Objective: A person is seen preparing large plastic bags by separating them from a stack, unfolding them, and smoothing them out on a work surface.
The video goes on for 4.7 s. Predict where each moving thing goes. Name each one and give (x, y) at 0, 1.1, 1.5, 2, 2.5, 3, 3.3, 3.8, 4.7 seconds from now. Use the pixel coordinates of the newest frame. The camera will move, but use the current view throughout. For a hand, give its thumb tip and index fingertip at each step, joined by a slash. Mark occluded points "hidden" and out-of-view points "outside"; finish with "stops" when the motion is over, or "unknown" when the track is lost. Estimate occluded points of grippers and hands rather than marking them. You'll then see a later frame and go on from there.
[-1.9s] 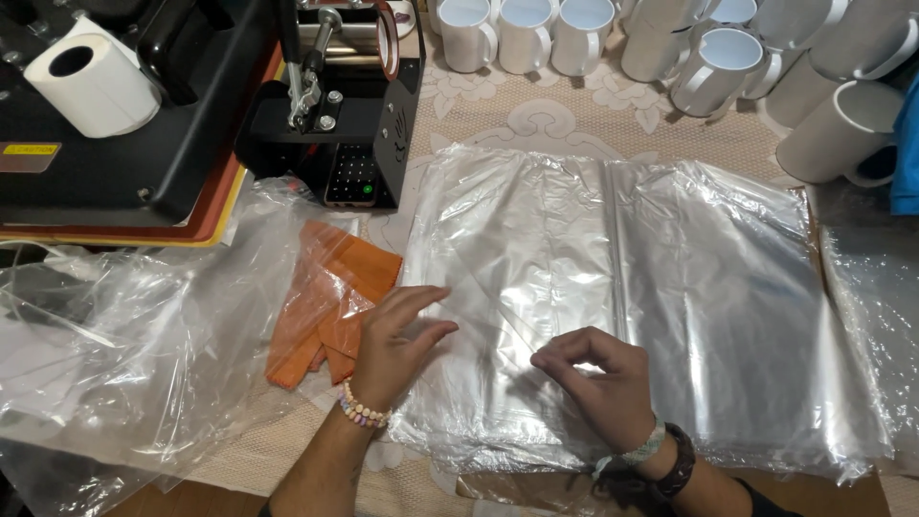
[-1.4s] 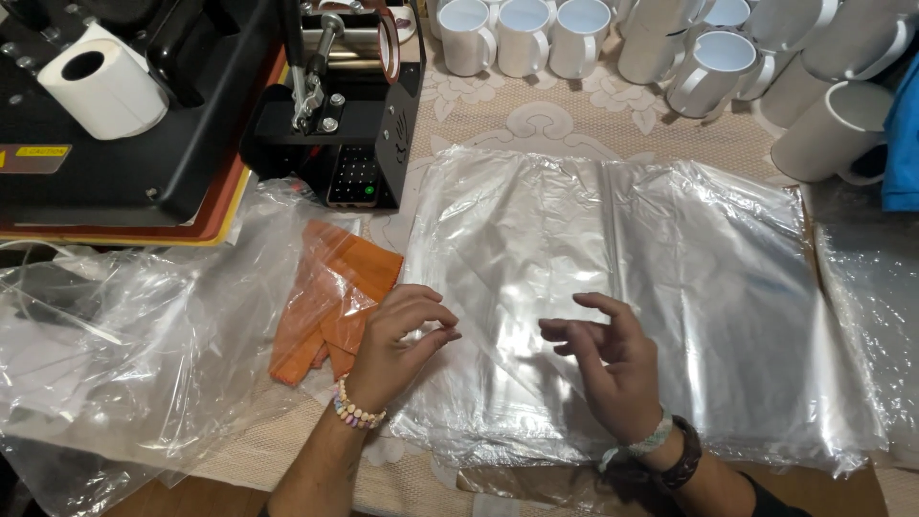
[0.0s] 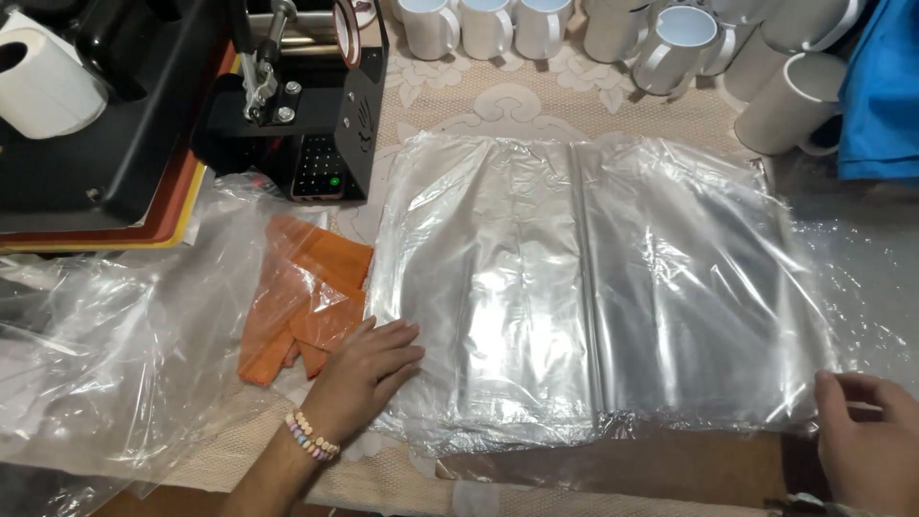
clear plastic bag: (696, 287) (717, 288) (696, 282) (694, 288) (706, 284) (707, 285) (723, 279) stops
left hand: (418, 369)/(425, 352) (427, 404)/(437, 332) (421, 372)/(428, 354) (403, 378)/(420, 349) (405, 376)/(417, 349) (603, 397)/(574, 367) (721, 391)/(690, 355) (668, 345)/(658, 350) (692, 473)/(709, 411)
right hand: (825, 375)/(830, 386) (825, 353)/(813, 348) (819, 336)/(864, 311) (824, 353)/(841, 326) (804, 349)/(848, 326) (747, 353)/(773, 331) (715, 331)/(742, 313) (760, 333)/(793, 316) (743, 252)/(737, 206)

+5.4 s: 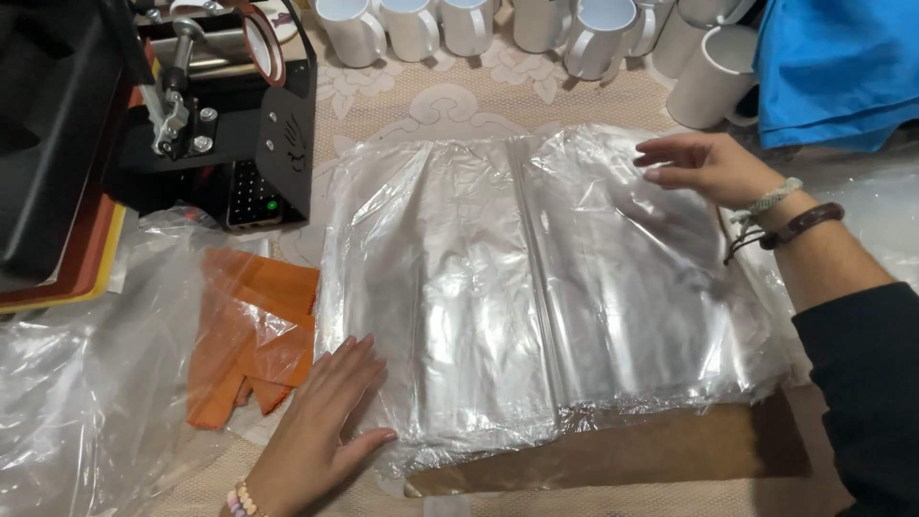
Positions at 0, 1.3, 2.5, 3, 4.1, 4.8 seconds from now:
clear plastic bag: (643, 267) (621, 260) stops
left hand: (397, 435)/(387, 365) (407, 370)/(394, 373) (380, 297)/(371, 290) (367, 294)/(363, 291) (393, 306)/(392, 300) (384, 301)/(382, 295)
right hand: (654, 181)/(637, 148) (436, 385)/(418, 349) (428, 333)/(453, 310) (461, 296)/(446, 298) (415, 322)/(421, 312) (425, 318)/(414, 310)

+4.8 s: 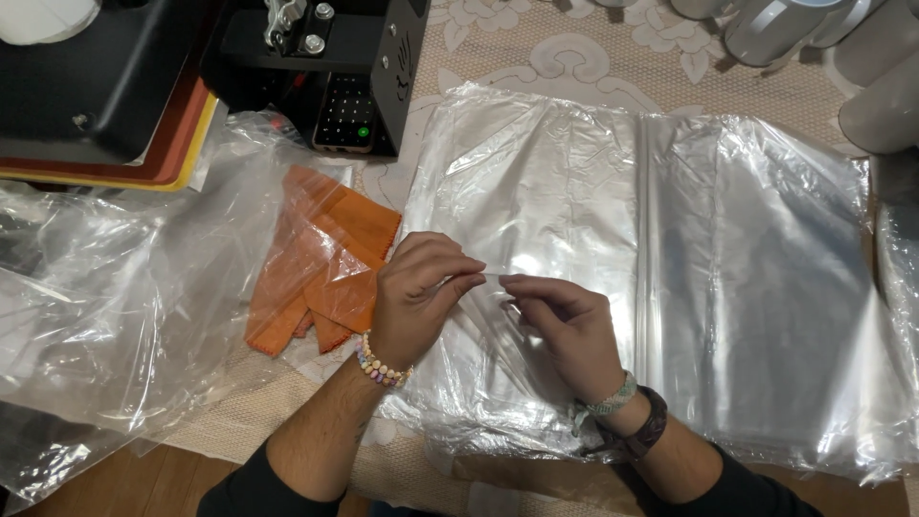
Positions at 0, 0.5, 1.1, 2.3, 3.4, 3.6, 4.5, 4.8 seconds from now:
clear plastic bag: (531, 261) (531, 263) (533, 263) (738, 262) (762, 290) stops
left hand: (482, 271)/(483, 264) (489, 277)/(490, 270) (478, 271)/(483, 279) (508, 305)/(502, 272) (519, 330)/(518, 245) (529, 355)/(544, 269) (479, 282)/(460, 219) (531, 369)/(532, 293)
right hand: (516, 299)/(506, 287) (499, 299)/(498, 291) (529, 282)/(545, 296) (865, 337)/(856, 331) (521, 268)/(508, 271) (557, 204)/(542, 213) (529, 380)/(515, 361) (571, 371)/(559, 343)

